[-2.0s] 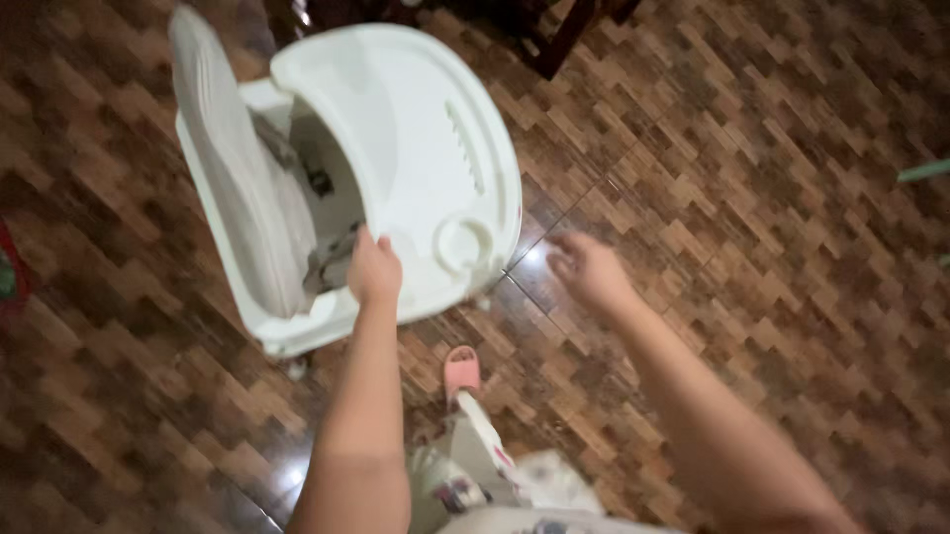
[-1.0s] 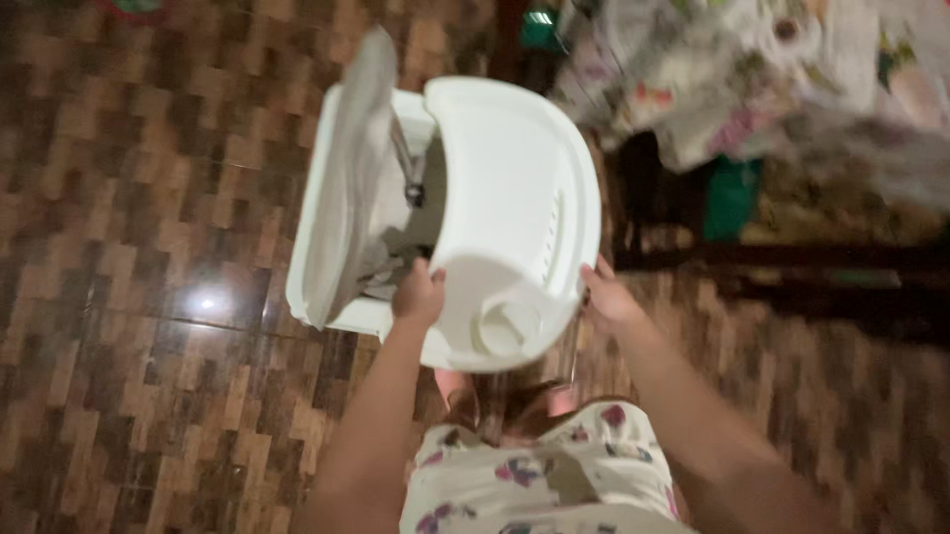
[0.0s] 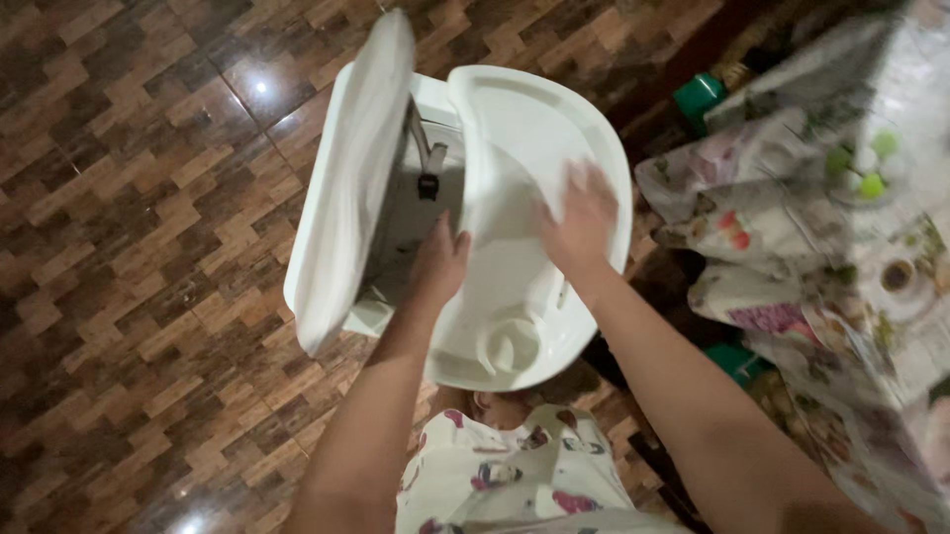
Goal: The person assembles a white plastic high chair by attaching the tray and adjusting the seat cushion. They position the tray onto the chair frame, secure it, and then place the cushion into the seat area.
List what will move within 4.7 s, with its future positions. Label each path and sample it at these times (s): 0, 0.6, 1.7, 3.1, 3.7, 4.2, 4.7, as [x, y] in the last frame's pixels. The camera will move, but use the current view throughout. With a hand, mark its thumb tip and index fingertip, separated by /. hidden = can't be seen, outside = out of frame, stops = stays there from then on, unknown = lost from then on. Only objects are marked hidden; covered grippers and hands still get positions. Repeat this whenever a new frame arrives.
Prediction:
white plastic high chair: [401, 215] [408, 214] [411, 199] [402, 230] stops
white high chair tray: [534, 223] [539, 211] [531, 220] [533, 250] stops
light gray seat cushion: [371, 200] [371, 194] [375, 186] [369, 257] [356, 266] stops
left hand: [467, 230]/[444, 208] [473, 221]/[460, 212] [445, 235]/[430, 203] [773, 424]/[777, 366] [425, 314]/[401, 288] [348, 368]/[331, 348] [362, 362]/[317, 359]
right hand: [544, 209]/[570, 166] [659, 116]/[693, 102] [567, 138]/[569, 117] [508, 293]/[490, 261] [504, 262]/[504, 224] [572, 291]/[581, 266] [648, 270]/[657, 257]

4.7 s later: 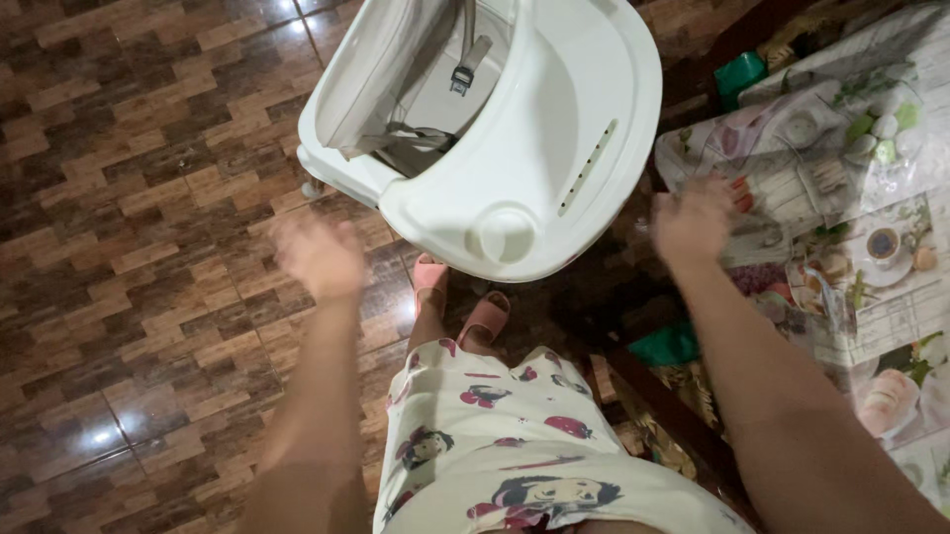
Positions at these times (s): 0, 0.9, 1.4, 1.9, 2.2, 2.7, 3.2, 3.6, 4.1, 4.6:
white plastic high chair: [423, 101] [423, 101] [423, 101] [423, 101] [423, 101] [423, 101] [423, 101] [423, 101] [446, 93] [434, 85]
white high chair tray: [552, 148] [552, 148] [552, 148] [552, 148] [552, 148] [552, 148] [552, 148] [552, 148] [549, 146] [532, 142]
light gray seat cushion: [404, 74] [404, 74] [404, 74] [404, 74] [404, 74] [404, 74] [404, 74] [404, 74] [429, 35] [414, 18]
left hand: [359, 221]/[315, 206] [321, 192]/[277, 164] [367, 201]/[337, 170] [438, 201]/[421, 159] [392, 209]/[379, 171] [450, 213]/[445, 181] [466, 198]/[468, 181] [451, 175]/[432, 121] [408, 196]/[367, 195] [386, 205]/[397, 238]
right hand: [652, 205]/[663, 198] [598, 194]/[622, 161] [561, 201]/[572, 157] [553, 219]/[548, 216] [649, 182]/[660, 183] [577, 198]/[579, 194] [583, 174]/[587, 156] [567, 108]/[569, 83] [577, 24]/outside outside

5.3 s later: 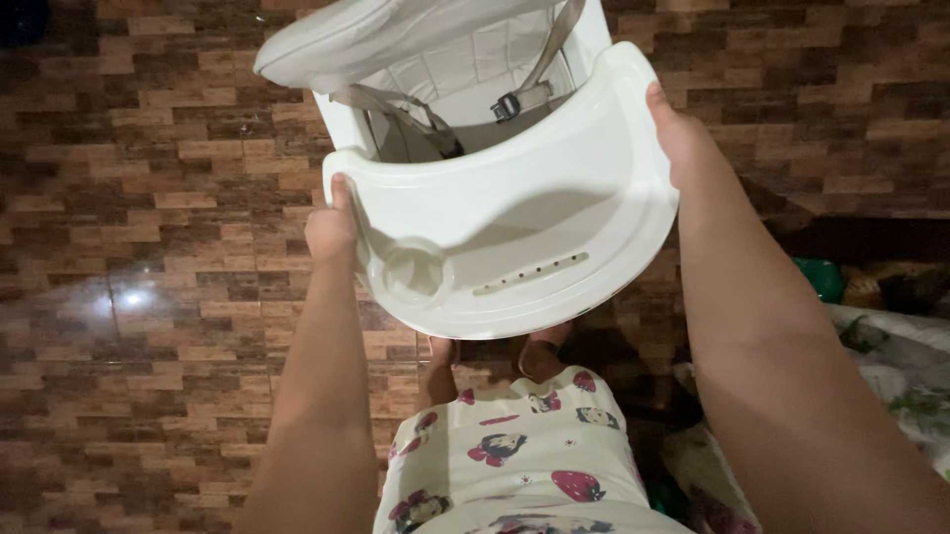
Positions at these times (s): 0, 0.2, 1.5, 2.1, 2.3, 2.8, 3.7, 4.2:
white plastic high chair: [468, 104] [470, 102] [460, 171] stops
white high chair tray: [508, 225] [510, 224] [636, 335] [654, 441] [684, 460] outside [535, 322] [579, 316]
light gray seat cushion: [438, 59] [441, 58] outside stops
left hand: [338, 174]/[336, 215] [340, 173]/[344, 214] [409, 238]/[394, 195] [572, 335]/[581, 258] [556, 358]/[579, 251] [679, 416]/[684, 354] [368, 213]/[387, 152] [429, 305]/[461, 240]
right hand: [654, 84]/[649, 119] [653, 83]/[651, 120] [832, 409]/[878, 378] outside/[885, 503] outside outside outside/[936, 423] [610, 383]/[783, 350]

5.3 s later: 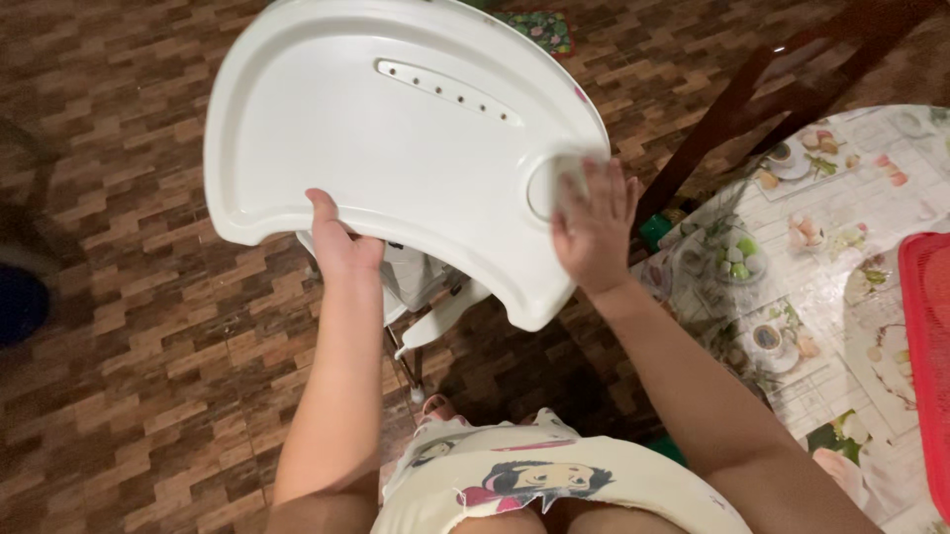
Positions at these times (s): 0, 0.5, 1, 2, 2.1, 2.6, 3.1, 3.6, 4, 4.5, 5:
white high chair tray: [408, 141] [385, 136] [402, 143] [357, 147] [361, 147] [390, 161] [406, 178] [413, 192] [407, 192] [410, 190] [394, 178]
left hand: [307, 189]/[335, 172] [296, 193]/[321, 176] [306, 199]/[335, 178] [270, 218]/[296, 200] [267, 220]/[297, 196] [303, 217]/[326, 205] [312, 216]/[337, 206] [326, 224]/[347, 217] [325, 222]/[347, 216] [328, 219]/[346, 214] [302, 230]/[323, 213]
right hand: [552, 204]/[567, 167] [531, 220]/[565, 152] [521, 225]/[537, 203] [571, 186]/[611, 135] [610, 157]/[646, 120] [541, 144]/[564, 124] [556, 123]/[553, 148] [521, 149]/[545, 112] [514, 152]/[550, 138] [516, 141]/[548, 147] [585, 172]/[541, 158]

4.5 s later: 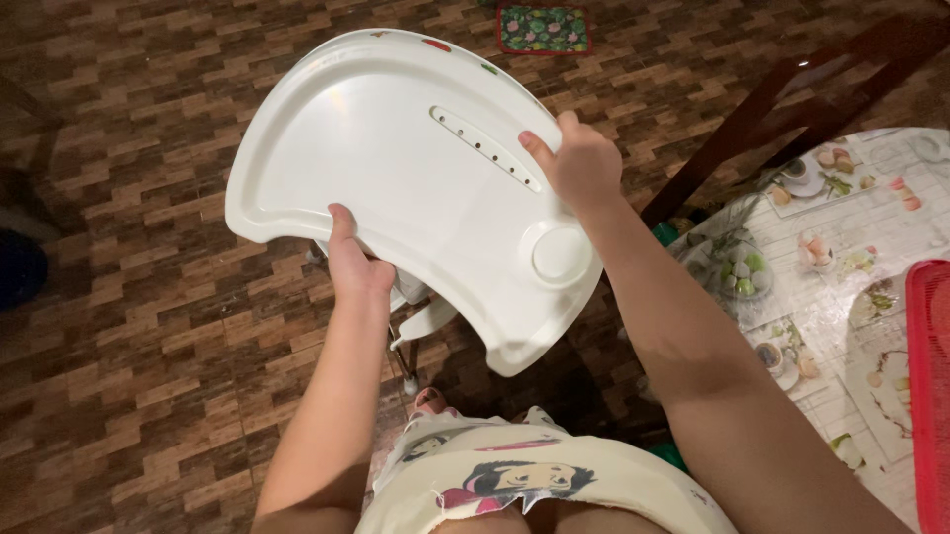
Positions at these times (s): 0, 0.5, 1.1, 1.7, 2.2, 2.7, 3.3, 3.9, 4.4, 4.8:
white high chair tray: [419, 181] [409, 167] [403, 125] [406, 111] [402, 114] [390, 108] [387, 106] [530, 197] [739, 255] [831, 316]
left hand: [334, 205]/[352, 201] [306, 215]/[328, 198] [296, 193]/[324, 168] [303, 181]/[330, 158] [299, 190]/[325, 163] [291, 192]/[317, 165] [288, 179]/[316, 154] [459, 193]/[445, 193] [608, 270]/[586, 222] [681, 343]/[644, 341]
right hand: [530, 138]/[563, 147] [600, 176]/[555, 157] [634, 191]/[640, 209] [562, 189]/[589, 150] [546, 174]/[575, 116] [543, 178]/[558, 146] [552, 209]/[569, 168] [609, 211]/[640, 188] [784, 305]/[789, 304] [892, 336]/outside

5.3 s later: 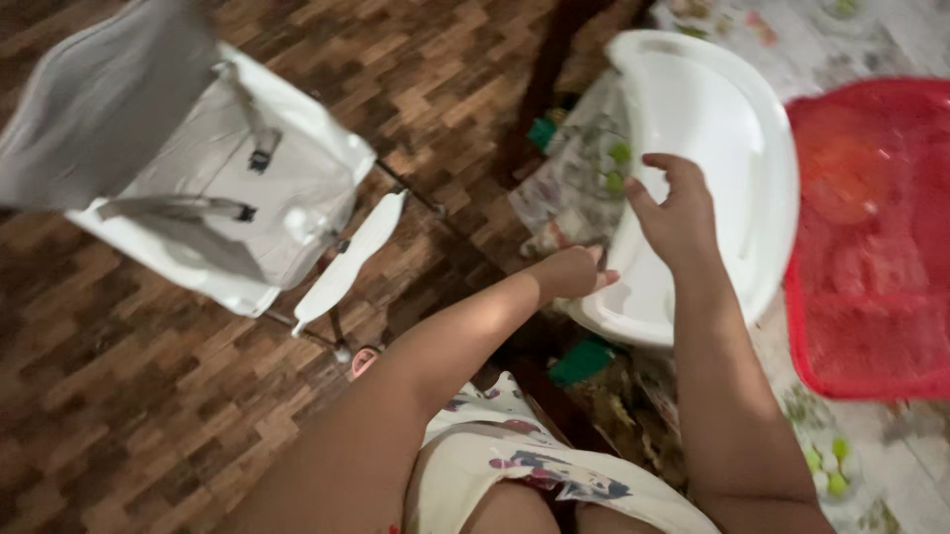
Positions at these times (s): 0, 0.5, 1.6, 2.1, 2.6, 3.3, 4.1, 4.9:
white high chair tray: [701, 185] [650, 178] [650, 178] [650, 178] hidden hidden hidden hidden
light gray seat cushion: [163, 141] [171, 147] [217, 154] [142, 124] outside outside [187, 486] [175, 402]
left hand: [612, 277]/[592, 259] [315, 224]/[301, 217] [141, 272]/[88, 281] [45, 180]/outside outside outside outside [184, 499]/[129, 482]
right hand: [629, 184]/[650, 160] [343, 187]/[349, 177] [311, 41]/outside [122, 7]/outside outside outside [105, 405]/[116, 406] [177, 336]/[140, 354]

